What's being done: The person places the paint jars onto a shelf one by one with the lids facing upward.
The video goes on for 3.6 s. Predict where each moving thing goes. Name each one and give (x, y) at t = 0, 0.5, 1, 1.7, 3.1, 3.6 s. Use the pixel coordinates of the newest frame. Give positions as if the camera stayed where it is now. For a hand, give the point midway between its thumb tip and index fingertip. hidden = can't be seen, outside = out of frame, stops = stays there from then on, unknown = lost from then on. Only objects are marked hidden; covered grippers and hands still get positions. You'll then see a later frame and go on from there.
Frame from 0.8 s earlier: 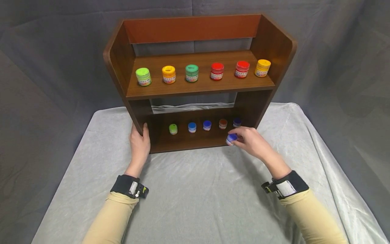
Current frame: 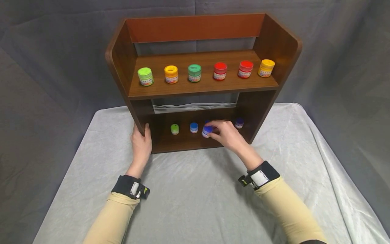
dark blue paint jar: (207, 131) (193, 129) (178, 128) (161, 133) (157, 134) (158, 133)
right hand: (206, 130) (193, 128) (178, 125) (162, 131) (162, 133) (161, 130)

